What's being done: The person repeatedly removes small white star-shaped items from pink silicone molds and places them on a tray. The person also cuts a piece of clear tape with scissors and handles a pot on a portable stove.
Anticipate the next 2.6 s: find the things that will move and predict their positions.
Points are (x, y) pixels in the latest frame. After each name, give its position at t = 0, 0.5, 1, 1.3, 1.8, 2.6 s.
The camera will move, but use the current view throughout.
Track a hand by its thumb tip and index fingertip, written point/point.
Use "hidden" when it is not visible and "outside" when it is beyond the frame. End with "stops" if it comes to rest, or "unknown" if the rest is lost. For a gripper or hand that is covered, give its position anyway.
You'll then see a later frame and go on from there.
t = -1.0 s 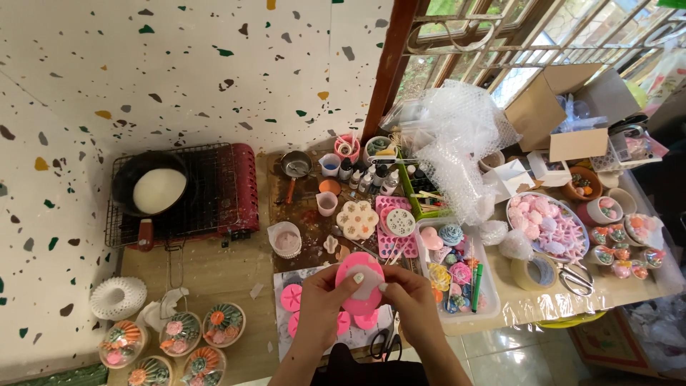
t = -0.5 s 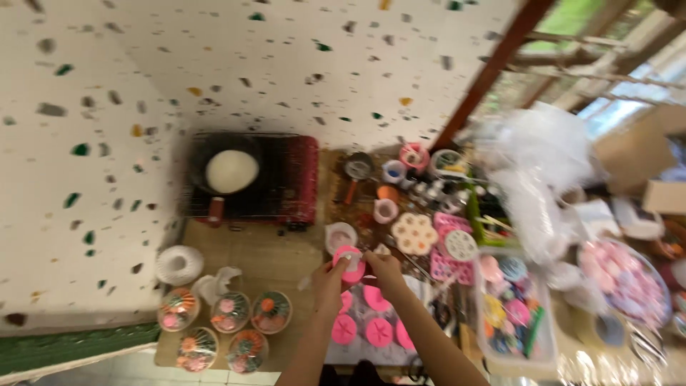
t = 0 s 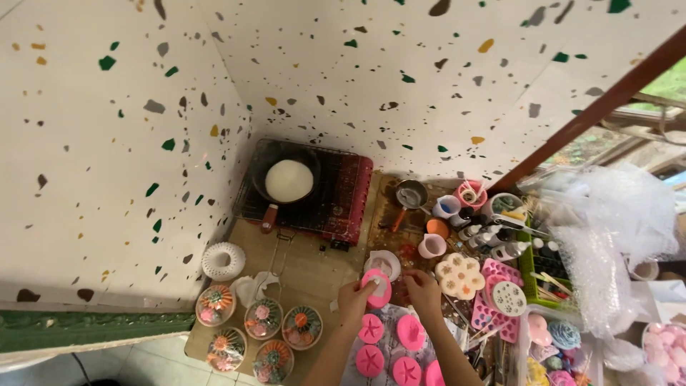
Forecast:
round pink silicone mold: (375, 287) (399, 296) (450, 343) (464, 351) (492, 385) outside
pale lavender wax piece: (378, 286) (399, 296) (453, 344) (467, 351) (492, 384) outside
left hand: (374, 282)/(374, 288) (388, 290)/(392, 289) (435, 331)/(441, 326) (457, 328)/(461, 337) (473, 341)/(476, 349) (496, 365)/(498, 361)
right hand: (405, 278)/(403, 275) (417, 293)/(407, 291) (482, 342)/(460, 330) (473, 376)/(473, 352) outside/(524, 371) outside

